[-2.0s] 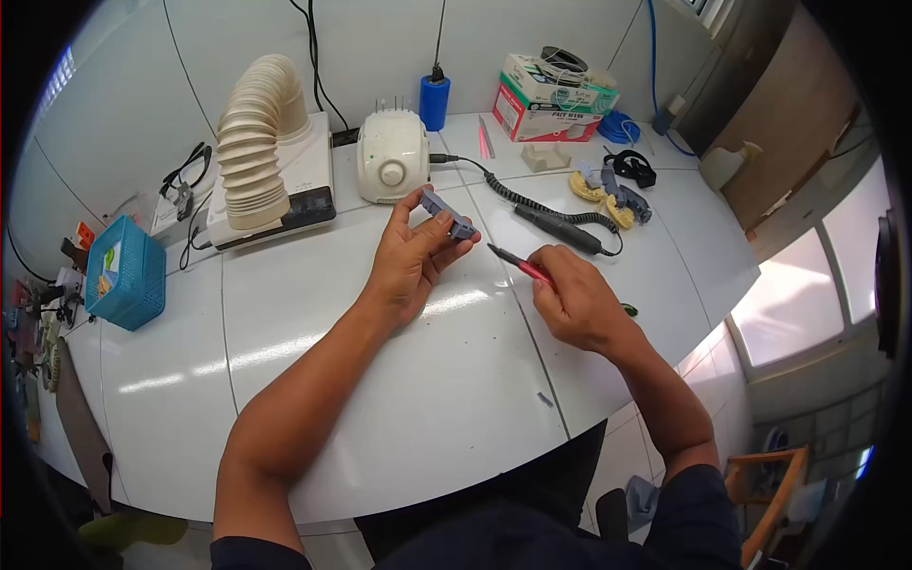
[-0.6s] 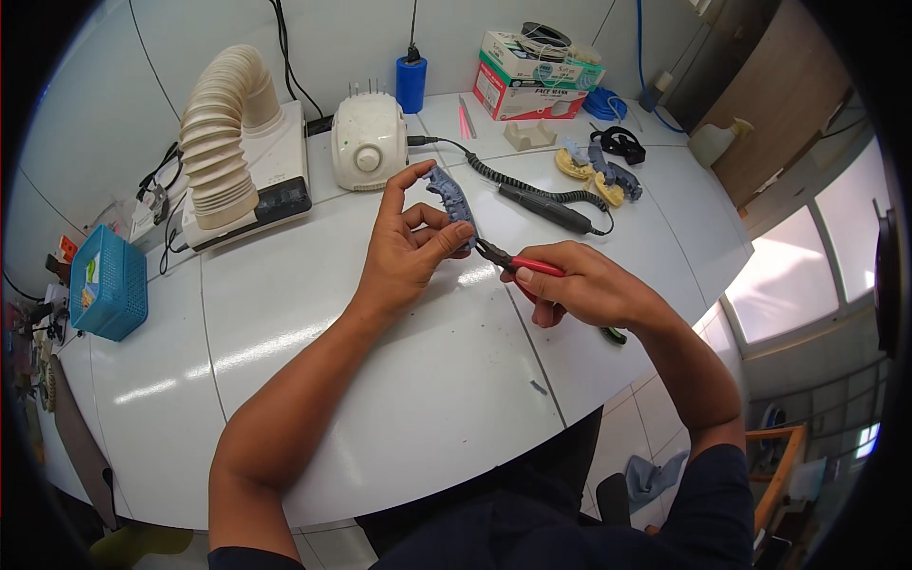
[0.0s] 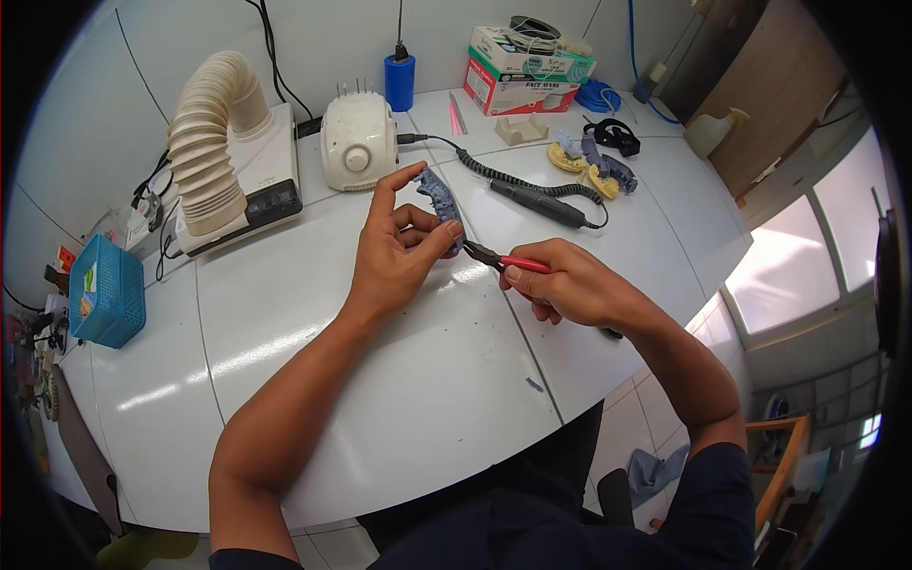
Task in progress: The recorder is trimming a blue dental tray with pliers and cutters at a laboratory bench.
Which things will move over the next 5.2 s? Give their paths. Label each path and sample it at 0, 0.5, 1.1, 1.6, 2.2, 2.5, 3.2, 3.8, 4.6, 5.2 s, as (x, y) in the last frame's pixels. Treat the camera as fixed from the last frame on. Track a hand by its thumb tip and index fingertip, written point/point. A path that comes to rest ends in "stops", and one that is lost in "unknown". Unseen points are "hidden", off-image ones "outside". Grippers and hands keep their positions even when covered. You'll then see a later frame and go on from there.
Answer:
blue dental tray: (443, 205) (445, 194) (445, 190) (438, 189) (465, 194) (427, 211) (433, 221) (428, 260) (478, 211) (476, 214)
red-handled cutters: (513, 264) (513, 264) (505, 230) (535, 238) (507, 233) (483, 256) (478, 274) (463, 284) (526, 242) (525, 247)
left hand: (455, 227)/(422, 171) (460, 235)/(443, 205) (459, 237)/(443, 198) (456, 232)/(441, 194) (466, 237)/(456, 212) (443, 229)/(433, 251) (435, 228)/(437, 251) (388, 183)/(417, 220) (453, 232)/(463, 275) (460, 237)/(459, 265)
right hand: (507, 273)/(513, 296) (506, 271)/(516, 290) (503, 244)/(520, 224) (515, 239)/(511, 228) (469, 231)/(477, 234) (455, 247)/(464, 253) (449, 271)/(465, 277) (445, 296)/(460, 289) (489, 239)/(491, 264) (488, 241)/(488, 263)

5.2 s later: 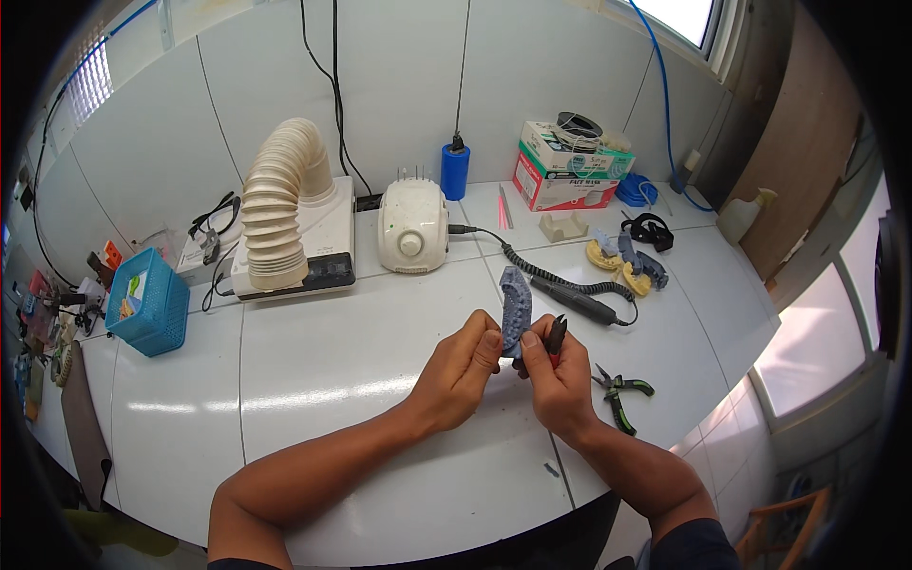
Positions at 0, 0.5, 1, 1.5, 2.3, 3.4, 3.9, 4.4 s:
blue dental tray: (514, 308) (511, 309) (521, 320) (512, 313) (457, 326) (487, 334) (503, 341) (503, 340)
red-handled cutters: (556, 342) (542, 341) (556, 346) (543, 347) (501, 384) (526, 359) stops
green and black pliers: (617, 390) (617, 390) (617, 390) (617, 390) (617, 390) (625, 394) (540, 404) (531, 404)
left hand: (498, 329)/(494, 353) (492, 333)/(487, 366) (496, 339)/(491, 374) (499, 338)/(484, 367) (469, 313)/(481, 329) (480, 301)/(498, 293) (513, 325)/(519, 302) (516, 328)/(520, 304)
right hand: (523, 334)/(521, 354) (515, 336)/(517, 357) (520, 344)/(524, 368) (512, 348)/(520, 362) (486, 393)/(493, 382) (629, 405)/(637, 368) (556, 405)/(552, 379) (544, 403)/(544, 379)

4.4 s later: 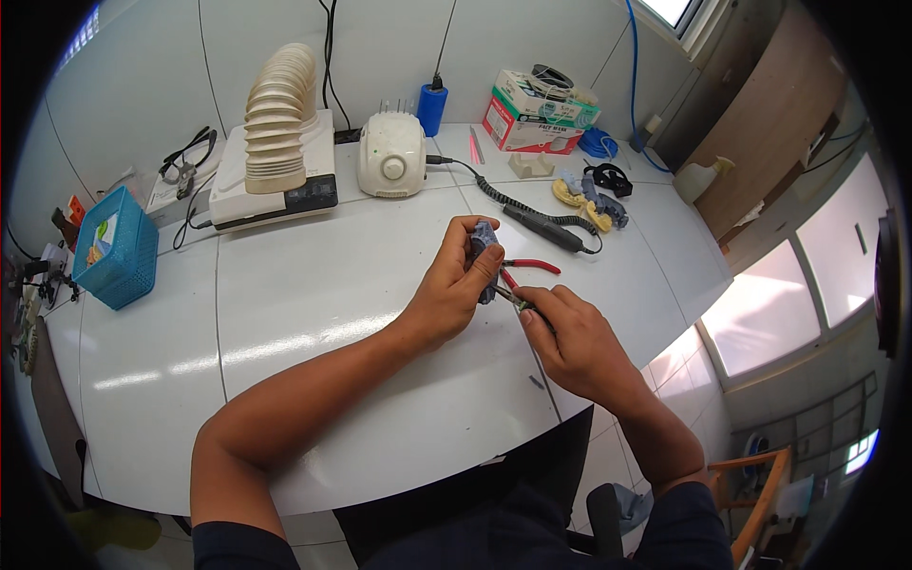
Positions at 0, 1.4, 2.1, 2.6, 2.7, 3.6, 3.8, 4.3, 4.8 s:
blue dental tray: (483, 258) (454, 241) (451, 274) (440, 265) (435, 263) (442, 227) (432, 245) (440, 246) (473, 259)
green and black pliers: (523, 305) (492, 305) (514, 303) (520, 321) (513, 311) (510, 245) (529, 244) (529, 282) (543, 303)
left hand: (497, 243)/(497, 226) (474, 235)/(464, 248) (457, 229)/(457, 251) (430, 217)/(452, 237) (423, 215)/(445, 233) (412, 193)/(430, 200) (415, 206)/(419, 213) (462, 260)/(430, 220) (487, 282)/(481, 252)
right hand: (526, 316)/(522, 295) (496, 324)/(491, 300) (510, 318)/(499, 295) (501, 350)/(500, 308) (493, 337)/(494, 294) (491, 265)/(487, 221) (504, 262)/(503, 222) (507, 301)/(504, 261) (522, 322)/(527, 279)

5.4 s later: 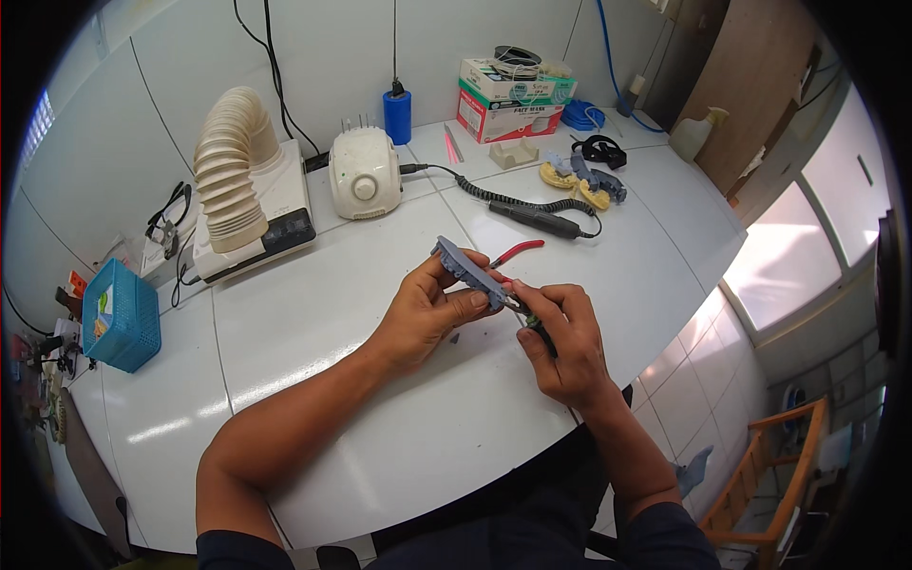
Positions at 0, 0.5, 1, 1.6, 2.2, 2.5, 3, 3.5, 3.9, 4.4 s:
left hand: (485, 296)/(484, 261) (486, 307)/(479, 265) (485, 312)/(476, 276) (483, 310)/(475, 278) (480, 308)/(474, 282) (480, 309)/(473, 279) stops

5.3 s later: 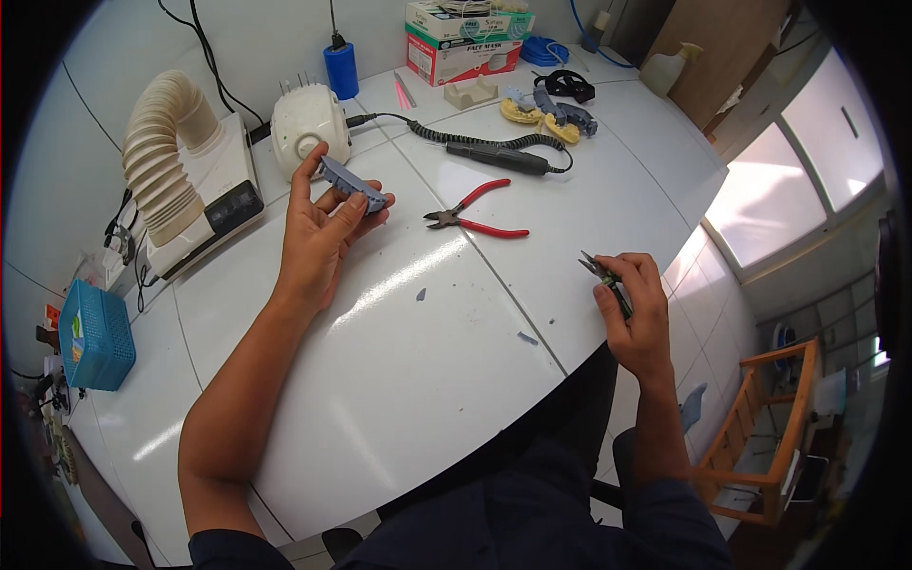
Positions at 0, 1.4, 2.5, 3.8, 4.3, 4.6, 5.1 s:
blue dental tray: (353, 185) (373, 190) (375, 201) (373, 209) stops
red-handled cutters: (466, 215) (466, 215) (474, 239) (453, 238) stops
green and black pliers: (610, 282) (581, 236) (590, 235) stops
left hand: (362, 191)/(326, 147) (367, 185)/(349, 149) (392, 203)/(362, 174) (388, 215)/(356, 185) stops
right hand: (600, 287)/(600, 262) (569, 239)/(575, 202) (467, 254)/(484, 240) (456, 257)/(473, 239) (454, 260)/(475, 252) (456, 260)/(478, 255) (459, 259)/(483, 257)

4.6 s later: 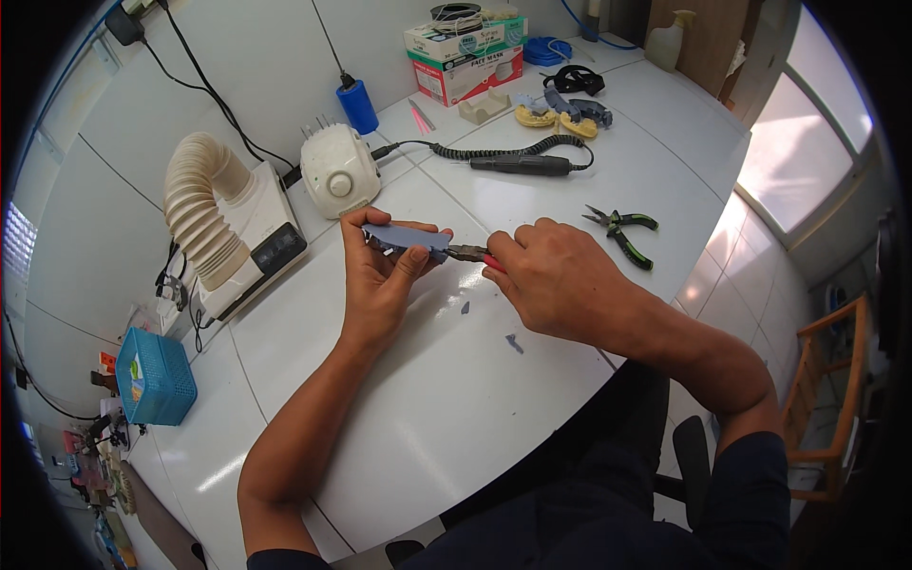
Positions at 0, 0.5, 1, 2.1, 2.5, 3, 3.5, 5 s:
red-handled cutters: (486, 258) (486, 257) (489, 255) (479, 264) (476, 265) (496, 269) (522, 264) (493, 276)
left hand: (423, 242)/(389, 220) (422, 239)/(391, 217) (427, 239)/(389, 223) (435, 262)/(389, 247) (432, 263)/(386, 250) (436, 263)/(385, 225) (429, 248)/(392, 214) (412, 243)/(397, 202)
right hand: (491, 271)/(513, 263) (495, 270)/(518, 265) (499, 273)/(513, 254) (486, 282)/(510, 275) (485, 281)/(509, 273) (505, 284)/(525, 277) (528, 279)/(530, 256) (494, 296)/(506, 261)

